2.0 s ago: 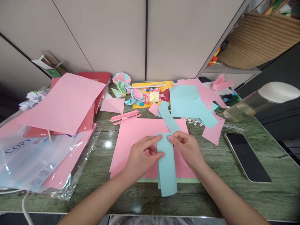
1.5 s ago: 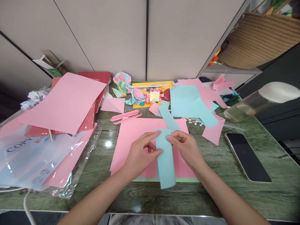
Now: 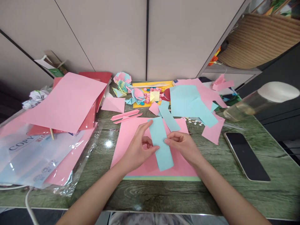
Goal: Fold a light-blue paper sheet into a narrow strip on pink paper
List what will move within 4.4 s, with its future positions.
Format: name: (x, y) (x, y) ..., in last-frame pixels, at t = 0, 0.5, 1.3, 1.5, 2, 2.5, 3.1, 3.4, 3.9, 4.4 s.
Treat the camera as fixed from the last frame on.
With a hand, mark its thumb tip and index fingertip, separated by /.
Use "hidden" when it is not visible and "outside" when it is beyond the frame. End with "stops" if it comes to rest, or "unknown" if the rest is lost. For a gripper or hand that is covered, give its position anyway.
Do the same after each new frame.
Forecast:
light-blue paper sheet: (161, 144) (157, 139) (155, 133) (154, 133) (152, 131) (149, 129) (162, 140) (159, 149) (162, 157) (161, 158)
left hand: (158, 146)/(153, 121) (155, 140)/(147, 118) (155, 141)/(152, 122) (154, 141)/(151, 120) (152, 140)/(147, 118) (151, 137)/(144, 117) (160, 152)/(160, 127) (157, 141)/(146, 119) (156, 142)/(155, 135) (157, 147)/(157, 141)
right hand: (164, 140)/(167, 143) (163, 141)/(165, 146) (164, 139)/(166, 145) (164, 140)/(165, 145) (163, 141)/(165, 146) (163, 141)/(166, 147) (167, 136)/(166, 140) (162, 143)/(165, 148) (160, 146)/(163, 152) (161, 147)/(162, 152)

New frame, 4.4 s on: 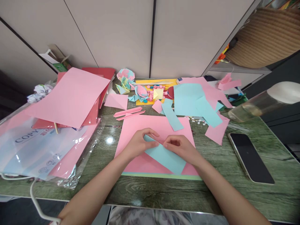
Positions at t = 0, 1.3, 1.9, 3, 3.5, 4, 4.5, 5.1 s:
light-blue paper sheet: (164, 156) (156, 139) (160, 153) (163, 149) (161, 141) (160, 152) (161, 165) (152, 153)
left hand: (160, 145)/(160, 139) (149, 130)/(147, 125) (160, 146)/(159, 148) (163, 145)/(158, 149) (159, 138)/(156, 142) (159, 147)/(157, 150) (159, 157)/(160, 161) (151, 144)/(150, 149)
right hand: (163, 145)/(165, 150) (175, 134)/(173, 137) (166, 141)/(167, 145) (170, 137)/(171, 141) (171, 135)/(172, 139) (169, 143)/(167, 146) (166, 158)/(165, 158) (179, 147)/(182, 149)

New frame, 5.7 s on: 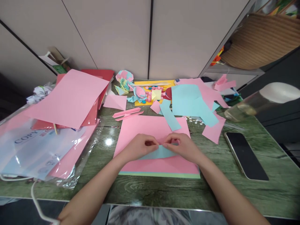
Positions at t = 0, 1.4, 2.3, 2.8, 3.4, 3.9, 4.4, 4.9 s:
light-blue paper sheet: (159, 153) (162, 152) (151, 144) (157, 153) (161, 148) (170, 143) (159, 140) (158, 159)
left hand: (157, 147)/(159, 150) (157, 145)/(158, 146) (146, 137)/(145, 139) (151, 146)/(153, 147) (148, 144)/(149, 146) (142, 130)/(142, 130) (157, 142)/(156, 136) (159, 155)/(155, 158)
right hand: (164, 144)/(164, 146) (168, 145)/(169, 148) (182, 141)/(183, 143) (164, 146)/(166, 150) (170, 140)/(171, 143) (179, 135)/(181, 139) (171, 133)/(174, 129) (166, 148)/(164, 146)

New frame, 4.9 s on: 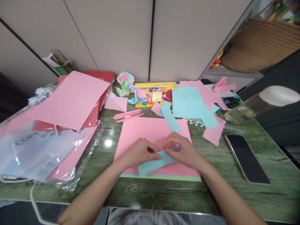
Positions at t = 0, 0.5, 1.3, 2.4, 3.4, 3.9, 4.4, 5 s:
light-blue paper sheet: (159, 161) (160, 162) (157, 149) (161, 175) (168, 179) (167, 178) (166, 178) (162, 162)
left hand: (160, 157)/(156, 160) (161, 157)/(156, 162) (158, 145)/(152, 150) (164, 148)/(157, 147) (163, 150)/(163, 156) (164, 151)/(164, 156) (164, 149)/(162, 153) (156, 135)/(150, 141)
right hand: (167, 150)/(165, 148) (170, 154)/(169, 156) (172, 133)/(174, 133) (164, 145)/(167, 148) (165, 149)/(166, 154) (165, 151)/(167, 155) (166, 148)/(168, 152) (170, 134)/(172, 141)

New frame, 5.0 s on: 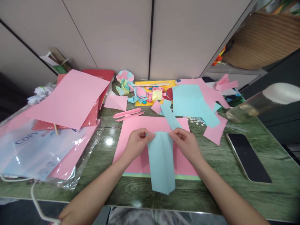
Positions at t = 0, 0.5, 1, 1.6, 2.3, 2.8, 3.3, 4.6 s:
light-blue paper sheet: (162, 161) (160, 159) (164, 153) (165, 156) (164, 149) (163, 147) (162, 142) (162, 132)
left hand: (156, 134)/(150, 140) (154, 132)/(151, 136) (156, 138)/(159, 135) (159, 140)/(162, 129) (159, 140)/(159, 130) (157, 138)/(156, 128) (158, 140)/(156, 127) (160, 140)/(157, 127)
right hand: (170, 133)/(172, 140) (170, 133)/(171, 139) (175, 128)/(178, 136) (176, 129)/(179, 137) (175, 129)/(177, 136) stops

